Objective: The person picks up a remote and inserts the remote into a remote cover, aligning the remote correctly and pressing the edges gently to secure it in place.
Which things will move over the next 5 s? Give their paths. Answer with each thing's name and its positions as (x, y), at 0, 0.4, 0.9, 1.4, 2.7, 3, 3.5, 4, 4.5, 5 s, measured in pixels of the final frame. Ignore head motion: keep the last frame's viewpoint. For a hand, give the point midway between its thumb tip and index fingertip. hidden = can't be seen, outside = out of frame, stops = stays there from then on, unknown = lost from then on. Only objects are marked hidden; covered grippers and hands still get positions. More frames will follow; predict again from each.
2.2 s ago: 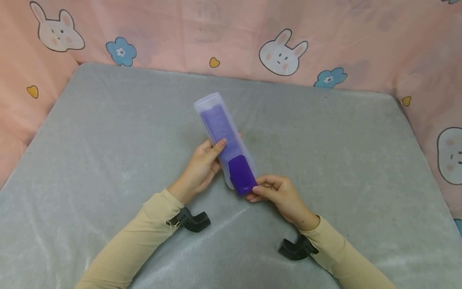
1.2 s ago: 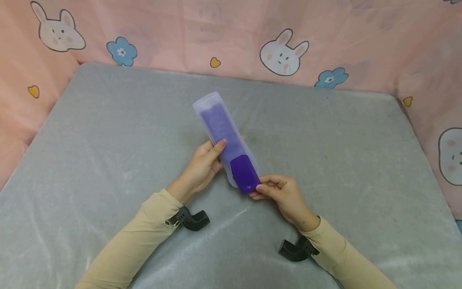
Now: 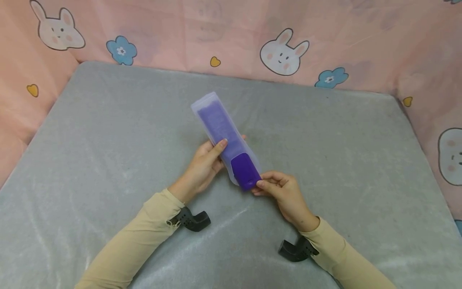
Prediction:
purple remote control: (230, 146) (229, 146) (231, 147) (231, 148) (233, 148) (233, 148) (233, 149) (232, 148) (234, 147) (241, 137)
translucent silicone remote cover: (224, 137) (224, 137) (227, 140) hidden hidden (232, 146) (231, 147) (231, 146) (234, 146) (241, 135)
right hand: (263, 182) (264, 181) (263, 182) (263, 183) (262, 184) (261, 184) (261, 182) (259, 184) (263, 173) (251, 155)

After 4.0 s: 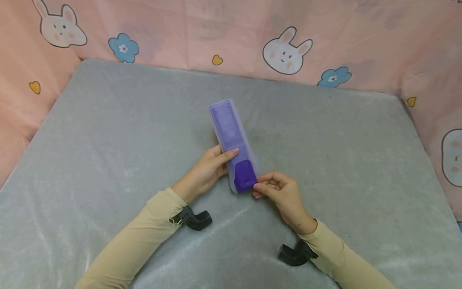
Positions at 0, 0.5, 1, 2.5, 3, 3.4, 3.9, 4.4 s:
purple remote control: (234, 148) (236, 147) (243, 137) (252, 130) stops
translucent silicone remote cover: (233, 145) (236, 145) (243, 134) (252, 129) stops
left hand: (245, 149) (245, 149) (252, 137) (246, 149) (244, 154) (244, 150) (245, 156) (245, 159)
right hand: (261, 184) (265, 173) (253, 155) (260, 147) stops

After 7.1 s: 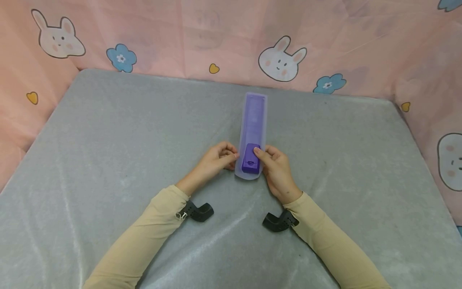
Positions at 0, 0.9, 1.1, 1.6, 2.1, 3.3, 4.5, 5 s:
purple remote control: (253, 134) (252, 134) (253, 133) (252, 135) (250, 134) (243, 138) (236, 132) (235, 133)
translucent silicone remote cover: (252, 135) (250, 135) (252, 134) (251, 135) (250, 135) (243, 139) (236, 133) (235, 134)
right hand: (261, 149) (260, 150) (259, 150) (260, 150) (258, 151) (253, 156) (259, 152) (258, 152)

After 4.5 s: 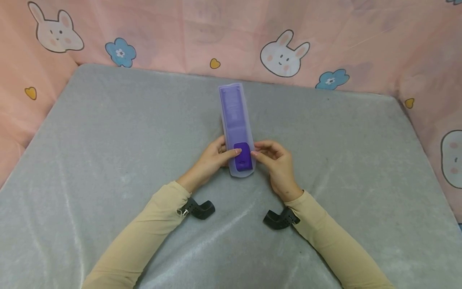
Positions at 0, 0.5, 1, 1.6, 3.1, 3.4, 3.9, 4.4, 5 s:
purple remote control: (238, 129) (237, 130) (237, 130) (238, 131) (238, 134) (238, 135) (236, 130) (232, 127) (229, 125)

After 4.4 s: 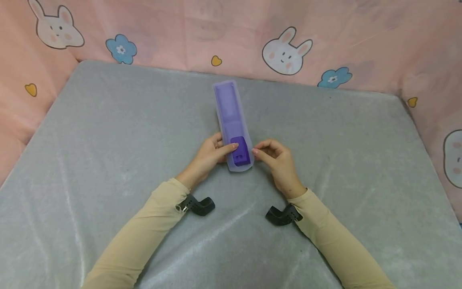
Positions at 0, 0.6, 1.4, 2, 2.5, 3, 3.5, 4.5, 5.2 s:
right hand: (260, 150) (259, 151) (259, 150) (259, 150) (259, 150) (259, 151) (258, 153) (256, 158) (255, 160)

